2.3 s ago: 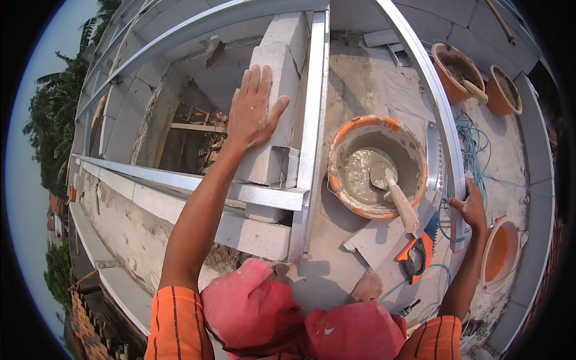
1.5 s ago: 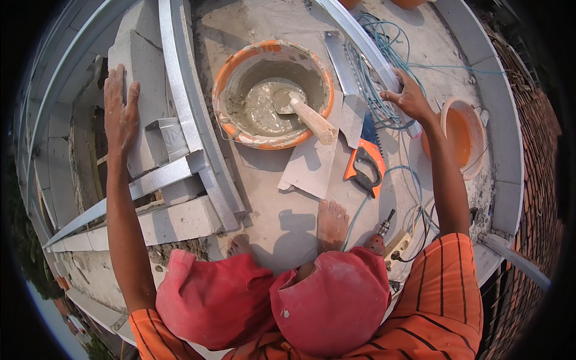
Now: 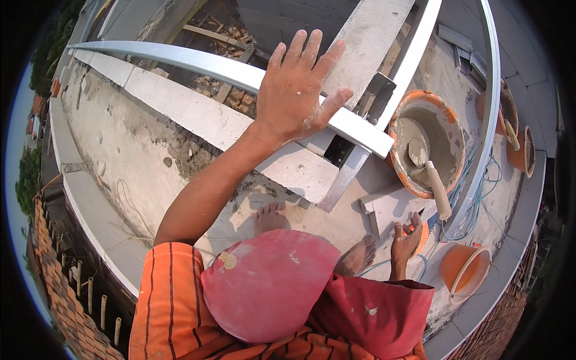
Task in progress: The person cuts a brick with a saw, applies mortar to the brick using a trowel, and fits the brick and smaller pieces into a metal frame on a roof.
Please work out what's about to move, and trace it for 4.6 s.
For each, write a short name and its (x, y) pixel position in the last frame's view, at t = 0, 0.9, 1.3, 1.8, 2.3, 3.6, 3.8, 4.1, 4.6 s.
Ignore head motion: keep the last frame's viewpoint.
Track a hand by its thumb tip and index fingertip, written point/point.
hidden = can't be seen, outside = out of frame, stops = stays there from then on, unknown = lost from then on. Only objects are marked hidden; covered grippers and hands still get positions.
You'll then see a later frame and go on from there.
thin white brick slab: (440, 204) (440, 204) (440, 204) (440, 204) (440, 204) (333, 211) (332, 199) (308, 197) (266, 185)
broken white brick piece: hidden hidden hidden hidden hidden hidden (363, 214) (366, 209) (322, 156)
left hand: (347, 94)/(338, 46) (298, 88)/(289, 46) (304, 212)/(318, 183) (312, 192)/(331, 161) (300, 169)/(309, 144) (329, 221)/(328, 201) (336, 213)/(334, 197) (323, 196)/(310, 194) (301, 156)/(296, 158)
right hand: (398, 224)/(415, 214) (389, 220)/(400, 215) (389, 217)/(403, 214) (397, 220)/(415, 216) (420, 211)/(438, 204) (341, 226)/(347, 215) (349, 220)/(356, 214) (371, 214)/(367, 196) (334, 164)/(341, 143)

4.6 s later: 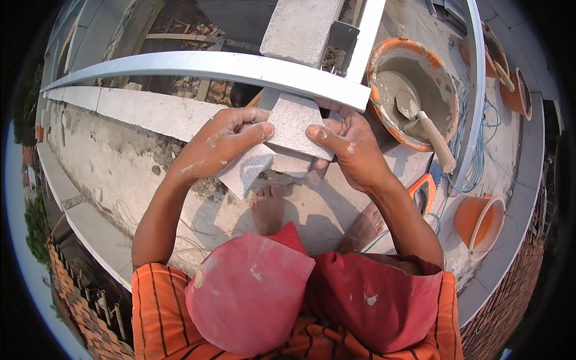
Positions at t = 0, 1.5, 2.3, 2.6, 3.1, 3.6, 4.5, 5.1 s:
thin white brick slab: (247, 169) (287, 204) (240, 157) (237, 144) (232, 133) (235, 134) (329, 143) (301, 136)
broken white brick piece: (297, 125) (328, 160) (291, 116) (284, 106) (283, 111) (323, 194) (330, 198) (330, 198)
left hand: (271, 130)/(271, 134) (314, 173)/(300, 174) (262, 111)/(263, 119) (254, 103)/(240, 109) (256, 101)/(238, 107) (244, 111)/(255, 110) (336, 158)/(328, 143) (291, 151)/(286, 123)
right hand: (308, 130)/(317, 108) (331, 167)/(337, 165) (317, 126)/(320, 118) (312, 117)/(316, 112) (318, 119)/(318, 112) (343, 158)/(336, 155) (353, 154)/(363, 143) (317, 145)/(314, 119)

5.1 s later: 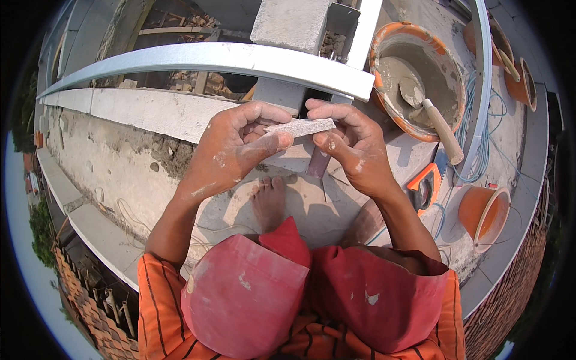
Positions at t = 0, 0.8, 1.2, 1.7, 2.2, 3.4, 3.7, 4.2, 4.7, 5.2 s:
wooden-handled trowel: (428, 106) (428, 106) (428, 106) (426, 103) (456, 100) (456, 115) (461, 116) (459, 100) (451, 109) (446, 115)
thin white brick slab: (300, 128) (276, 101) (273, 99) (242, 112) (380, 88) (424, 47) (421, 43) (333, 26) (254, 99) (274, 102)
left hand: (288, 145)/(282, 114) (255, 94)/(243, 86) (254, 95)/(243, 86) (205, 119)/(202, 76) (342, 95)/(324, 57) (421, 36)/(389, 9) (411, 25)/(384, 3) (298, 7)/outside (235, 96)/(229, 96) (261, 93)/(237, 104)
right hand: (317, 137)/(312, 109) (306, 113)/(306, 99) (309, 118)/(304, 102) (433, 118)/(440, 117) (465, 150)/(476, 134) (455, 160)/(472, 144) (456, 158)/(474, 141) (452, 151)/(466, 135) (444, 151)/(454, 134) (442, 151)/(450, 135)

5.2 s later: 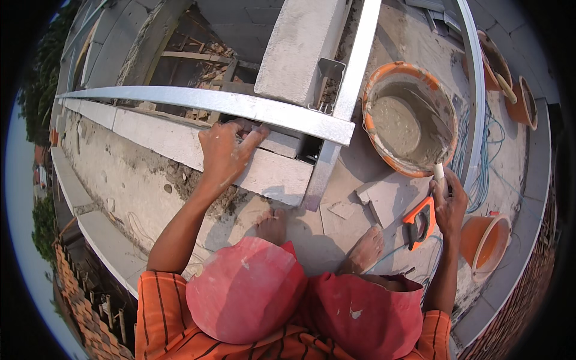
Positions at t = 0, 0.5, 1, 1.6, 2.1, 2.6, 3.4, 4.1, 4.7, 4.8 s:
wooden-handled trowel: (439, 150) (434, 149) (436, 149) (429, 147) (480, 140) (473, 119) (406, 131) (394, 133) stops
left hand: (266, 134)/(246, 142) (268, 134)/(249, 138) (272, 147)/(246, 142) (271, 143)/(252, 142) (267, 144)/(246, 136) (274, 145)/(259, 127) (264, 139)/(254, 133) stops
right hand: (435, 185)/(443, 170) (431, 183)/(440, 167) (435, 182)/(442, 169) (426, 185)/(434, 170) (447, 190)/(461, 172) (457, 175)/(468, 157) (423, 154)/(425, 132) (317, 196)/(304, 187) (303, 196)/(303, 171) (302, 197)/(303, 172)

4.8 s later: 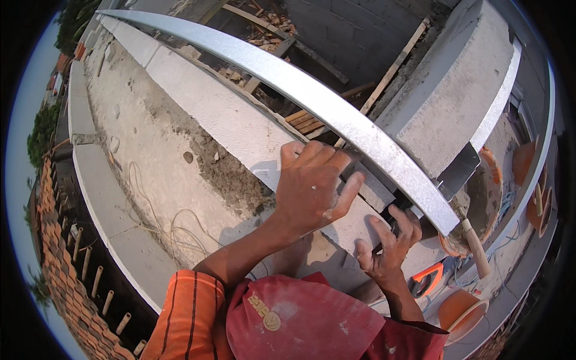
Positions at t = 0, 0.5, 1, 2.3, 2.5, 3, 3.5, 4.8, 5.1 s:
left hand: (355, 178)/(345, 167) (356, 178)/(344, 170) (357, 177)/(346, 169) (367, 192)/(351, 159) (367, 192)/(350, 160) (367, 191)/(351, 160) (366, 190)/(350, 161) (257, 27)/(239, 60) (231, 51)/(224, 71)
right hand: (357, 241)/(371, 219) (356, 241)/(369, 220) (357, 241)/(370, 221) (357, 241)/(367, 222) (357, 241)/(367, 223) (358, 240)/(370, 223) (359, 243)/(366, 231) (419, 257)/(427, 225) (407, 259)/(414, 226)

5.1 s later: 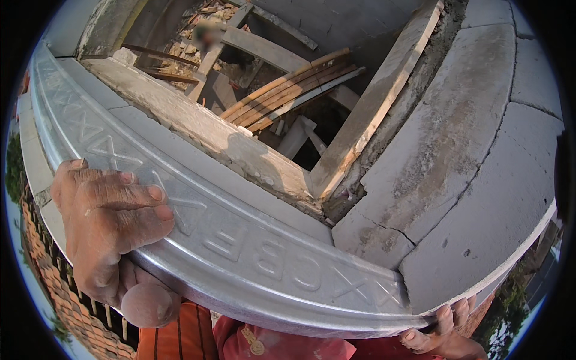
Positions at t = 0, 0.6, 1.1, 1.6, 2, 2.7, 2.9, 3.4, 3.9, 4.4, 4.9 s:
left hand: (155, 310)/(146, 220) (137, 332)/(155, 225) (147, 319)/(161, 219) (147, 341)/(155, 225) (152, 342)/(154, 227) (173, 311)/(153, 236) (181, 296)/(156, 239) (154, 324)/(150, 228) (163, 329)/(164, 233) (144, 321)/(160, 223) (130, 312)/(164, 217)
right hand: (395, 338)/(406, 322) (395, 339)/(404, 323) (394, 340)/(401, 325) (397, 343)/(402, 330) (395, 345)/(399, 332) (393, 343)/(395, 330) (394, 341)/(397, 329) (397, 343)/(400, 332) (400, 332)/(404, 320) (405, 324)/(408, 311) (401, 325)/(410, 315)

